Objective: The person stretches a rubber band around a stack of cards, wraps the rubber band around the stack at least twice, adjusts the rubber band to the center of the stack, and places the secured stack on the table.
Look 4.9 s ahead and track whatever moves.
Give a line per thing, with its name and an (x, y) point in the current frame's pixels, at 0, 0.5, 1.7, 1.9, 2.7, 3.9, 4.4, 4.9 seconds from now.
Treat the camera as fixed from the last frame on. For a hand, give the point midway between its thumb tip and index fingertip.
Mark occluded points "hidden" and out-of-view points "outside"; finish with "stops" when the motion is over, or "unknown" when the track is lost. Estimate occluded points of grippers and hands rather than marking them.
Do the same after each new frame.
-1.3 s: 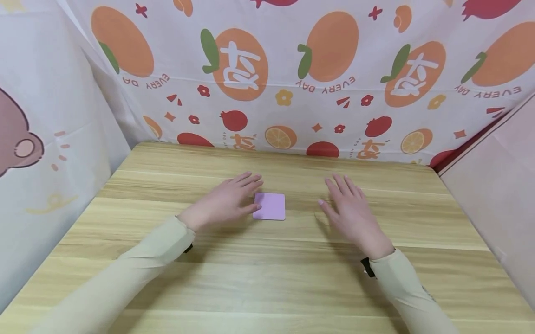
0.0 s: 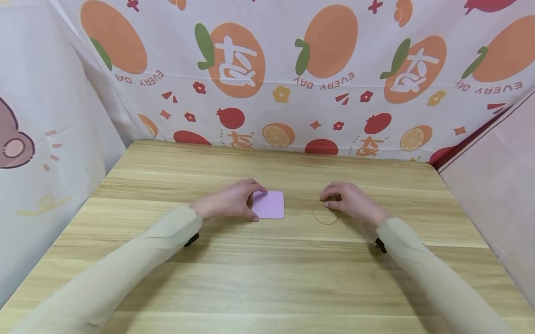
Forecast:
thin tan rubber band: (324, 214) (323, 214) (323, 214) (323, 214) (325, 213) (322, 200) (316, 195) (310, 192)
left hand: (248, 207) (248, 207) (245, 199) (245, 199) (246, 195) (246, 190) stops
right hand: (309, 204) (307, 205) (310, 203) (310, 204) (310, 201) (302, 192) (299, 190) (293, 186)

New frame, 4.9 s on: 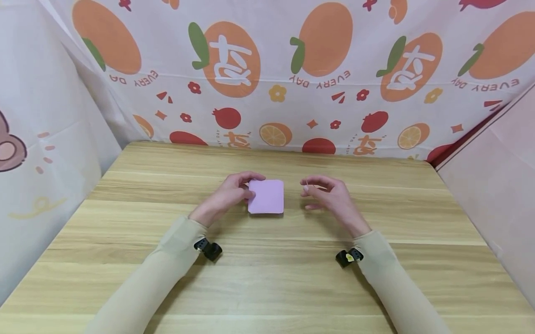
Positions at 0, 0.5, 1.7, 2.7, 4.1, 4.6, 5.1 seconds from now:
stack of pink cards: (266, 197) (269, 195) (280, 200) (276, 191) (262, 172) stops
thin tan rubber band: (307, 191) (299, 189) (291, 190) (290, 186) (270, 184) (273, 181) (279, 169)
left hand: (245, 187) (248, 185) (259, 189) (252, 194) (239, 177) stops
right hand: (290, 185) (283, 185) (276, 187) (275, 187) (249, 227) (260, 195) (274, 174)

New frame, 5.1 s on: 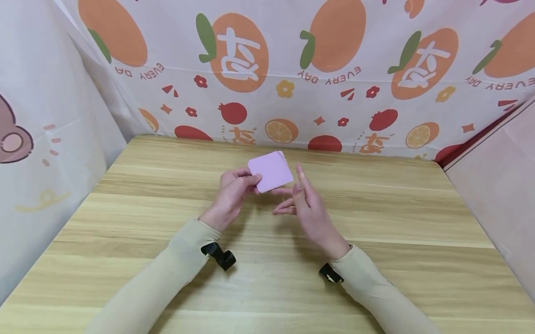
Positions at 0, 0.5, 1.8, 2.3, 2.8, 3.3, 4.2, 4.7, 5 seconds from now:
stack of pink cards: (270, 172) (267, 170) (281, 187) (285, 194) (287, 190) (275, 180) (267, 178) stops
thin tan rubber band: (286, 167) (281, 168) (299, 190) (302, 200) (300, 195) (288, 180) (279, 176) stops
left hand: (247, 175) (244, 173) (255, 189) (259, 194) (260, 191) (250, 181) (242, 180) stops
right hand: (281, 172) (277, 179) (284, 183) (278, 187) (278, 188) (277, 186) (271, 190) stops

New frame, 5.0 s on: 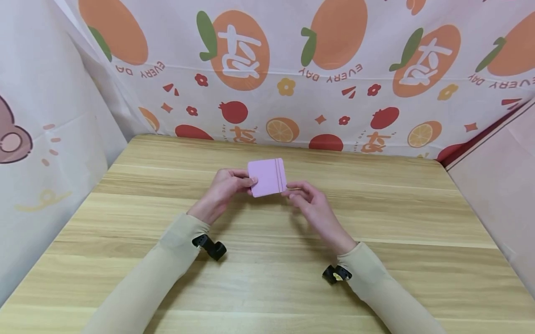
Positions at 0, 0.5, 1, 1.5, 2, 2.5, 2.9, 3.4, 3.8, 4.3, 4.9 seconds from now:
stack of pink cards: (267, 177) (272, 184) (279, 188) (286, 196) (287, 201) (290, 202) (283, 192) (277, 185) stops
thin tan rubber band: (278, 175) (284, 184) (291, 189) (298, 197) (299, 202) (301, 202) (293, 192) (286, 186) (285, 184) stops
left hand: (243, 180) (249, 184) (255, 190) (262, 197) (264, 203) (265, 203) (258, 192) (252, 186) stops
right hand: (274, 192) (282, 185) (288, 178) (288, 180) (285, 186) (285, 180) (286, 181) (278, 198) (275, 202) stops

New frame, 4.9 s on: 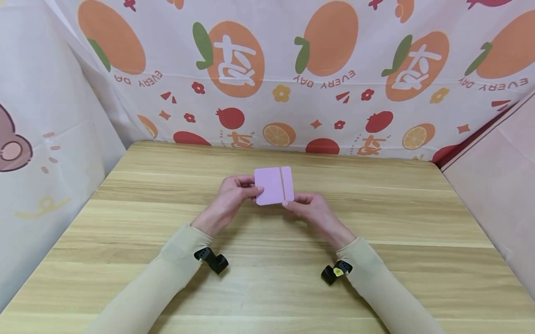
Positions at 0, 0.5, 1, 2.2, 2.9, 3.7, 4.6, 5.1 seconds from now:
stack of pink cards: (274, 186) (275, 186) (277, 188) (278, 193) (287, 207) (285, 201) (274, 186) (276, 184)
thin tan rubber band: (283, 185) (283, 185) (284, 187) (285, 193) (293, 208) (290, 202) (279, 186) (281, 184)
left hand: (250, 186) (250, 187) (252, 190) (254, 194) (263, 207) (261, 202) (249, 188) (250, 184)
right hand: (269, 204) (269, 205) (266, 207) (285, 180) (282, 190) (284, 180) (273, 197) (270, 201)

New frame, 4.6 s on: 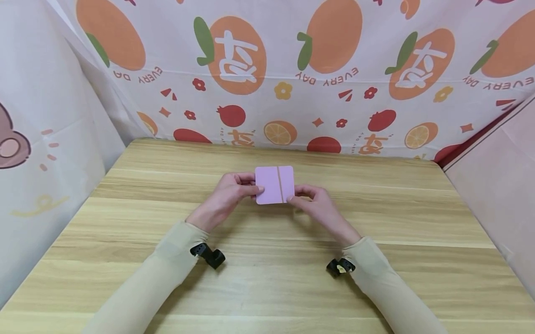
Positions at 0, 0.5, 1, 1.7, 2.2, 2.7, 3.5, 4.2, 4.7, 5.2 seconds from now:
stack of pink cards: (275, 185) (277, 183) (280, 184) (279, 187) (285, 195) (288, 203) (286, 196) (279, 185) (281, 187) (283, 189)
thin tan rubber band: (280, 185) (282, 183) (283, 184) (282, 187) (288, 196) (292, 204) (287, 196) (279, 185) (281, 187) (283, 189)
left hand: (250, 187) (251, 183) (254, 184) (253, 187) (259, 195) (264, 202) (261, 196) (252, 185) (255, 187) (257, 190)
right hand: (273, 196) (271, 201) (268, 205) (275, 192) (282, 181) (281, 187) (284, 180) (267, 206) stops

